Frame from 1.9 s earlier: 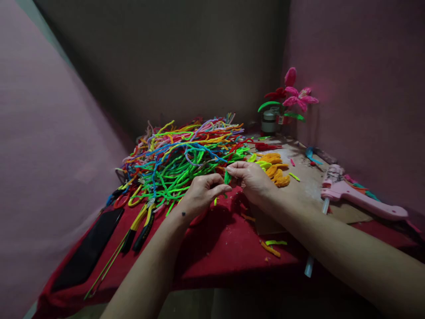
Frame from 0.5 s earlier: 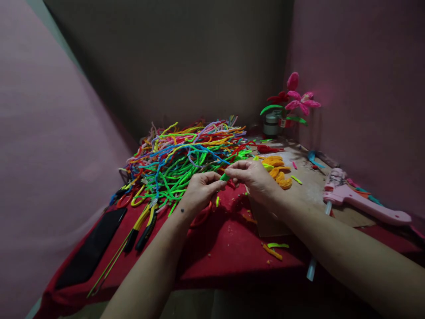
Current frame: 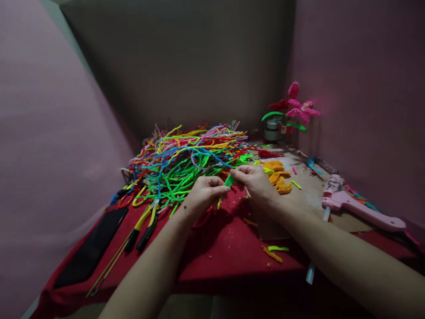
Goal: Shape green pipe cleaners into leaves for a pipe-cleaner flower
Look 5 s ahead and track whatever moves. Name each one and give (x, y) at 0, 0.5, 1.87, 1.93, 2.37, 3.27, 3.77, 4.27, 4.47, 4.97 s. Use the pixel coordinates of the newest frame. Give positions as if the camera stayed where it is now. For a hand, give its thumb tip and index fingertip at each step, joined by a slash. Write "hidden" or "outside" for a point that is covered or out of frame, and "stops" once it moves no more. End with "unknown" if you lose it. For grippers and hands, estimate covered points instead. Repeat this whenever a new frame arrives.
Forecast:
green pipe-cleaner leaf: (229, 181) (227, 183) (228, 177) (228, 178) (230, 171) (236, 173) (234, 170) (236, 175) (232, 171) (237, 176)
left hand: (232, 189)/(226, 195) (229, 189)/(224, 195) (227, 185)/(230, 186) (226, 184)/(230, 185) (229, 181)/(231, 184) (232, 183)/(234, 185) (227, 182)/(230, 183) (229, 182)/(232, 185) (227, 179)/(230, 182) (231, 183)/(234, 184)
right hand: (230, 171)/(232, 180) (228, 172)/(229, 179) (230, 173)/(233, 177) (229, 174)/(233, 177) (230, 180)/(234, 182) (236, 178)/(243, 182) (233, 178)/(233, 179) (234, 181)/(232, 182) (232, 181)/(232, 183) (236, 181)/(240, 184)

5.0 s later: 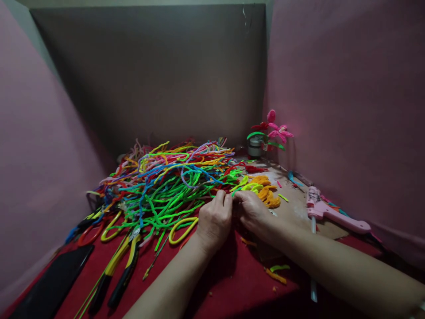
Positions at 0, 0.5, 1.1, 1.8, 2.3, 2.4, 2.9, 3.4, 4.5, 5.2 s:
green pipe-cleaner leaf: (233, 194) (227, 188) (222, 193) (216, 198) (216, 201) (220, 207) (218, 211) hidden (230, 217) (225, 216)
left hand: (228, 202)/(230, 203) (228, 196)/(224, 200) (225, 194)/(220, 198) (218, 205)/(220, 197) (218, 207)/(221, 204) (218, 208)/(221, 206) (214, 213)/(220, 212) (218, 215)/(218, 216) (226, 210)/(226, 214) (225, 203)/(217, 212)
right hand: (233, 199)/(237, 202) (228, 198)/(229, 201) (224, 202)/(226, 206) (222, 206)/(223, 211) (223, 209)/(223, 215) (223, 211)/(223, 216) (224, 211)/(222, 216) (226, 210)/(227, 218) (225, 212)/(230, 215) (224, 214)/(226, 217)

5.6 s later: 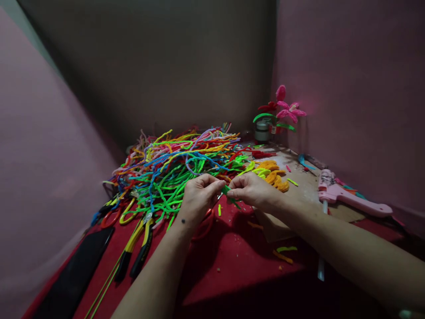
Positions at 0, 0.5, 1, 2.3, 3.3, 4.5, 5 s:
green pipe-cleaner leaf: (226, 191) (227, 179) (232, 176) (238, 164) (226, 180) (228, 188) (225, 183)
left hand: (225, 182)/(221, 189) (221, 177)/(220, 180) (229, 188)/(229, 195) (260, 212)/(251, 221) (231, 183)/(229, 185) (226, 180)/(226, 186) (232, 187)/(222, 195)
right hand: (227, 195)/(232, 199) (228, 186)/(236, 191) (230, 181)/(238, 188) (234, 171)/(244, 178) (230, 192)/(235, 196) (226, 195)/(236, 199) (227, 198)/(232, 201)

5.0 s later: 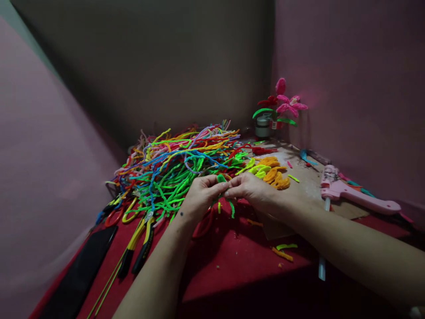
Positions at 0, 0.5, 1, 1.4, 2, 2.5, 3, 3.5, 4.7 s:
left hand: (230, 185)/(220, 193) (229, 185)/(225, 192) (230, 187)/(223, 186) (230, 190)/(227, 186) (228, 195)/(230, 183) (229, 199)/(232, 178) (227, 181)/(226, 185) (222, 178)/(224, 183) (224, 178)/(221, 187)
right hand: (226, 196)/(230, 199) (226, 197)/(233, 201) (226, 192)/(229, 190) (227, 190)/(232, 191) (228, 193)/(231, 195) (224, 193)/(228, 194) (226, 189)/(230, 195) (225, 193)/(234, 199) (224, 194)/(232, 200)

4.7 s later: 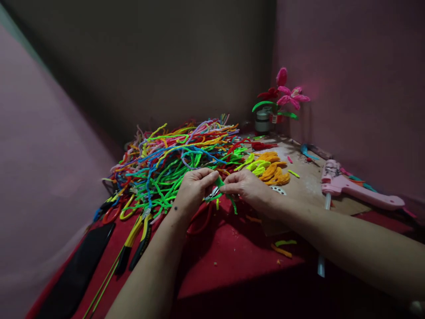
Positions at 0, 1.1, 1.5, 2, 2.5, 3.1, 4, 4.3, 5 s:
green pipe-cleaner leaf: (220, 184) (229, 167) (236, 158) (239, 159) (229, 165) (227, 166) (222, 165) (264, 105) (271, 99)
left hand: (221, 174)/(218, 183) (221, 172)/(220, 184) (241, 178)/(236, 184) (242, 178)/(241, 181) (226, 172)/(225, 174) (225, 173)/(226, 176) (210, 165)/(212, 164) (269, 202)/(268, 196) (318, 234)/(320, 220)
right hand: (221, 191)/(230, 196) (227, 170)/(237, 178) (232, 162)/(238, 169) (232, 161)/(240, 168) (228, 172)/(233, 178) (227, 175)/(235, 179) (227, 172)/(233, 176) (258, 119)/(260, 117) (265, 117)/(270, 124)

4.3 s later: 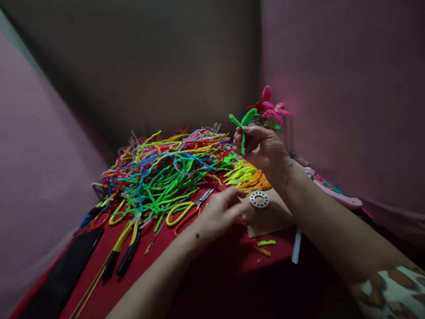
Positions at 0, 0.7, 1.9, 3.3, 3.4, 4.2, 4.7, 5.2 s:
green pipe-cleaner leaf: (245, 121) (249, 119) (227, 174) (222, 186) (221, 186) (216, 189) (219, 188) (221, 165)
scissors with red and yellow handles: (189, 211) (189, 211) (188, 221) (203, 220) (202, 221) (201, 216) (201, 213) (201, 213)
left hand: (250, 206)/(250, 201) (293, 235)/(296, 222) (183, 224)/(190, 207) (198, 219)/(200, 215) (198, 219)/(201, 217) (208, 199)/(209, 188) (220, 187)/(223, 188) (226, 166)/(224, 168)
right hand: (241, 132)/(242, 131) (242, 133)/(247, 139) (225, 181)/(232, 180) (222, 195)/(226, 193) (221, 196)/(224, 193) (216, 192)/(220, 194) (217, 195)/(224, 202) (217, 223)/(220, 229)

